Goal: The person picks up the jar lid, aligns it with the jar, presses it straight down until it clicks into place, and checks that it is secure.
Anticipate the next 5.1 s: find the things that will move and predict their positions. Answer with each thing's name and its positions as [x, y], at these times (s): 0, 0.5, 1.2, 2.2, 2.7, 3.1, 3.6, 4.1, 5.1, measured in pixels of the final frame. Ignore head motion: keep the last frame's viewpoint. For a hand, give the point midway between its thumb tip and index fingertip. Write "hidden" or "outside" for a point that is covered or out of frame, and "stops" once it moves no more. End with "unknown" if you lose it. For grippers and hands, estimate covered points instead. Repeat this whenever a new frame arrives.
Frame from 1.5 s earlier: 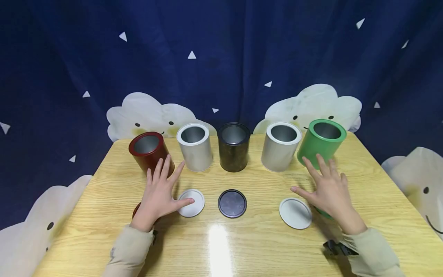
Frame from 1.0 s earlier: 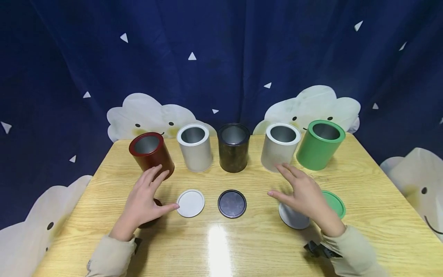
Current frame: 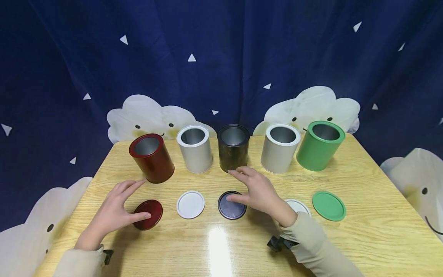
dark red round lid: [147, 215] [147, 215] [147, 215] [147, 215] [147, 215] [150, 212] [150, 212] [151, 211] [149, 203]
left hand: [150, 198] [141, 200] [135, 203] [137, 214] [140, 215] [142, 215] [143, 214] [144, 213] [142, 206]
right hand: [229, 185] [207, 189] [181, 197] [163, 208] [161, 212] [160, 214] [160, 213] [160, 211] [161, 201]

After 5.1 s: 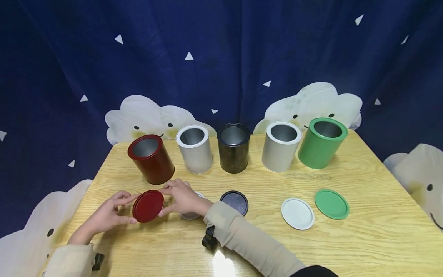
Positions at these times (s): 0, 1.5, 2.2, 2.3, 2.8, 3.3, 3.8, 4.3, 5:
dark red round lid: [148, 206] [146, 182] [145, 169] [145, 167] [141, 159] [141, 151] [141, 147] stops
left hand: [142, 208] [134, 186] [138, 172] [137, 171] [134, 163] [134, 154] [135, 150] stops
right hand: [161, 203] [161, 181] [159, 168] [158, 167] [155, 158] [154, 151] [153, 146] stops

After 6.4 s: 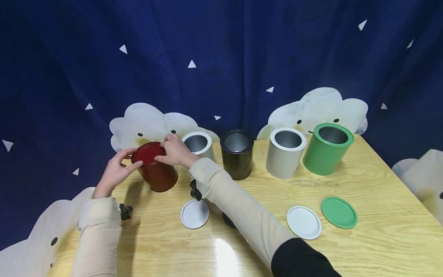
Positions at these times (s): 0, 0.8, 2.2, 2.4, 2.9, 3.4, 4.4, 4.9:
left hand: [142, 155] [142, 157] [144, 154] [141, 153] [139, 156] [141, 161] [150, 173] [163, 182]
right hand: [160, 153] [161, 154] [160, 151] [159, 150] [161, 150] [165, 153] [177, 170] [192, 177]

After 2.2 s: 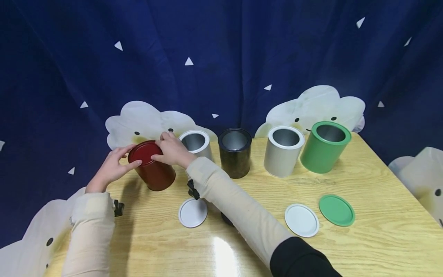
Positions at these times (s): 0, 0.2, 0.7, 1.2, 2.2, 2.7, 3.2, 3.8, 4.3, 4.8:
left hand: [140, 153] [138, 152] [136, 155] [138, 161] [146, 172] [160, 181] [171, 190] [179, 199] [184, 202] [186, 207]
right hand: [157, 150] [156, 149] [158, 149] [162, 152] [174, 169] [189, 176] [200, 183] [206, 195] [208, 204] [208, 208]

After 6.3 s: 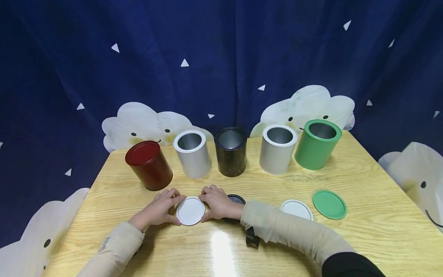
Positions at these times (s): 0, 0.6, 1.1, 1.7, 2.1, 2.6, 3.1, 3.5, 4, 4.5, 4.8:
white round lid: [190, 211] [190, 210] [189, 209] [189, 206] [189, 201] [189, 197] [189, 190] [190, 183] [189, 175] [187, 166] [187, 162]
left hand: [186, 211] [186, 210] [185, 209] [185, 206] [185, 203] [184, 197] [183, 191] [182, 185] [182, 178] [182, 169] [181, 164]
right hand: [202, 212] [200, 209] [200, 208] [201, 203] [201, 198] [201, 193] [201, 187] [202, 182] [201, 174] [200, 165] [200, 159]

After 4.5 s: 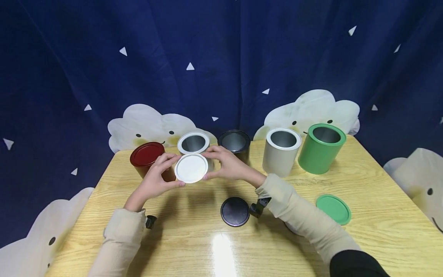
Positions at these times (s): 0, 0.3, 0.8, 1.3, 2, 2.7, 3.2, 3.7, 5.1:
white round lid: [191, 168] [191, 163] [190, 155] [191, 149] [190, 141] [191, 138] [192, 140] [193, 142] [192, 145]
left hand: [185, 171] [185, 165] [184, 157] [186, 151] [186, 143] [186, 140] [187, 142] [188, 143] [188, 145]
right hand: [204, 167] [204, 161] [203, 153] [202, 148] [201, 139] [202, 136] [202, 139] [203, 141] [202, 143]

